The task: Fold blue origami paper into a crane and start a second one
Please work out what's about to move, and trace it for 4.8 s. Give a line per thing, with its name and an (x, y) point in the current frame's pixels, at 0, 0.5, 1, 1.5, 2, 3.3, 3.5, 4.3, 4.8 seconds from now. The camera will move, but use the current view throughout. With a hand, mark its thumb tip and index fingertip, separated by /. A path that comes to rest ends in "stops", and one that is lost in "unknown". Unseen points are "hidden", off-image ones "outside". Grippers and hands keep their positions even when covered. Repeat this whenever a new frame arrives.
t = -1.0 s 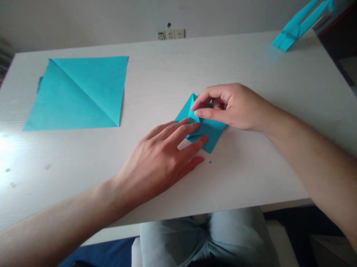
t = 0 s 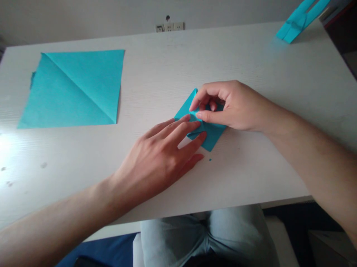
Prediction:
right hand: (190, 122)/(193, 114) (192, 123)/(191, 117) (190, 115)/(193, 113) (192, 111)/(192, 104) (193, 109)/(192, 106) (196, 112)/(195, 110) (195, 111)/(195, 110) (194, 112)/(195, 111) (200, 90)/(201, 88)

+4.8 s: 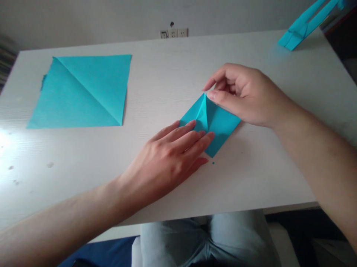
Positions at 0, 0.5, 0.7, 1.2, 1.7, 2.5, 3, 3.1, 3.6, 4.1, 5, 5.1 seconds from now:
partly folded blue origami paper: (209, 124) (207, 125) (207, 125) (208, 126) (209, 124) (206, 126) (206, 126) (205, 125) (206, 126) (196, 120) (193, 116) (193, 116)
left hand: (203, 157)/(211, 140) (204, 153)/(208, 143) (205, 152)/(208, 143) (203, 154)/(207, 143) (203, 153)/(207, 144) (204, 154)/(206, 145) (202, 159)/(209, 150) (204, 159)/(210, 149) (203, 157)/(211, 150) (196, 139)/(188, 127) (186, 132)/(191, 130) (185, 133)/(192, 128)
right hand: (203, 94)/(204, 92) (207, 128)/(195, 126) (208, 128)/(196, 124) (209, 116)/(196, 108) (209, 109)/(197, 79) (199, 114)/(191, 79) (198, 113)/(192, 80) (198, 115)/(190, 80) (199, 98)/(202, 71) (206, 105)/(197, 103) (207, 127)/(204, 114) (205, 124)/(204, 114)

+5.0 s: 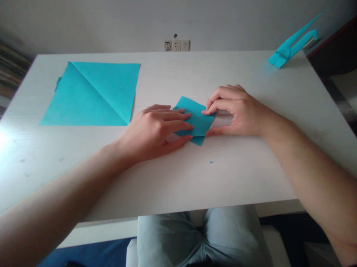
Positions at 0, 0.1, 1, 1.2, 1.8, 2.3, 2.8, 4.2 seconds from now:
partly folded blue origami paper: (194, 120) (194, 120) (185, 120) stops
left hand: (187, 133)/(191, 133) (186, 135)/(192, 131) (178, 116)/(175, 117) (175, 115)/(170, 118) (174, 111)/(171, 116) (174, 108)/(170, 116) (171, 108)/(170, 115) (171, 109)/(170, 114)
right hand: (205, 130)/(204, 119) (204, 127)/(204, 118) (205, 132)/(200, 134) (201, 133)/(201, 134) (198, 130)/(186, 133) (198, 132)/(185, 136) (199, 138)/(186, 138) (196, 141)/(187, 133)

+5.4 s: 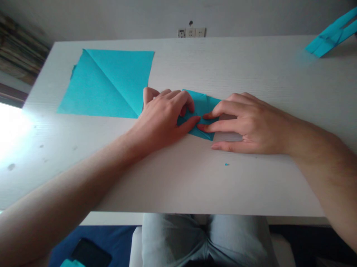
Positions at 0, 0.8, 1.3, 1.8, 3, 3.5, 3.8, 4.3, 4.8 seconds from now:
left hand: (192, 117)/(190, 115) (182, 105)/(174, 102) (191, 112)/(189, 96) (192, 113)/(188, 97) (188, 107)/(185, 107) (188, 106)/(186, 102) (183, 103)/(184, 101) (186, 115)/(184, 103) (184, 112)/(186, 102)
right hand: (211, 144)/(197, 135) (210, 146)/(200, 134) (211, 146)/(198, 136) (212, 143)/(201, 140) (216, 140)/(208, 144) (212, 140)/(198, 134) (212, 141)/(202, 144) (212, 145)/(202, 143) (206, 145)/(194, 134)

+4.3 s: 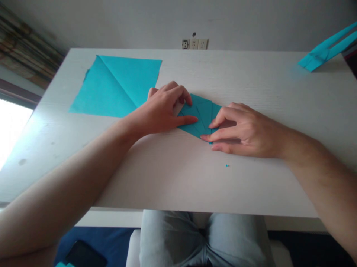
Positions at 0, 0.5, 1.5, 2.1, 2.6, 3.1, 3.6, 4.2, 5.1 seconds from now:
partly folded blue origami paper: (199, 117) (197, 118) (200, 120) (207, 126) (209, 96) (213, 89) (208, 112) (219, 83) (217, 94)
left hand: (189, 119)/(187, 107) (188, 116)/(189, 107) (193, 122)/(182, 107) (196, 129)/(191, 115) (210, 87)/(194, 75) (215, 91)/(200, 93) (213, 80)/(195, 90) (216, 110)/(199, 88) (197, 101)/(192, 106)
right hand: (213, 147)/(204, 145) (207, 146)/(196, 136) (216, 142)/(203, 131) (211, 124)/(219, 110) (213, 95)/(223, 66) (209, 80)/(213, 87) (198, 105)/(199, 103) (217, 75)/(215, 80) (222, 94)/(221, 93)

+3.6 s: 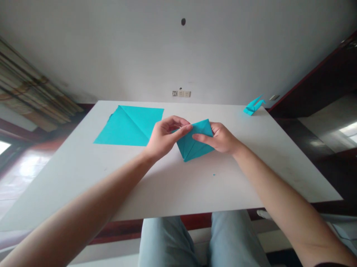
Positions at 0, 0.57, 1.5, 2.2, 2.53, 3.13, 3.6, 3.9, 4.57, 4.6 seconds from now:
partly folded blue origami paper: (196, 139) (199, 125) (200, 129) (192, 135) (193, 137) (195, 121) (195, 147) (194, 138) (194, 142) (194, 141)
left hand: (196, 125)/(187, 128) (199, 138)/(189, 127) (189, 133)/(185, 136) (187, 146)/(187, 144) (188, 148)/(189, 145) (188, 127)/(178, 128) (197, 145)/(189, 130) (193, 137)/(185, 121) (199, 133)/(189, 131) (199, 133)/(189, 130)
right hand: (190, 136)/(190, 135) (198, 123)/(197, 123) (203, 129)/(202, 128) (198, 142)/(201, 143) (200, 147)/(202, 142) (203, 136)/(203, 118) (200, 142)/(195, 131) (198, 132)/(200, 121) (192, 138)/(196, 133) (192, 138)/(196, 132)

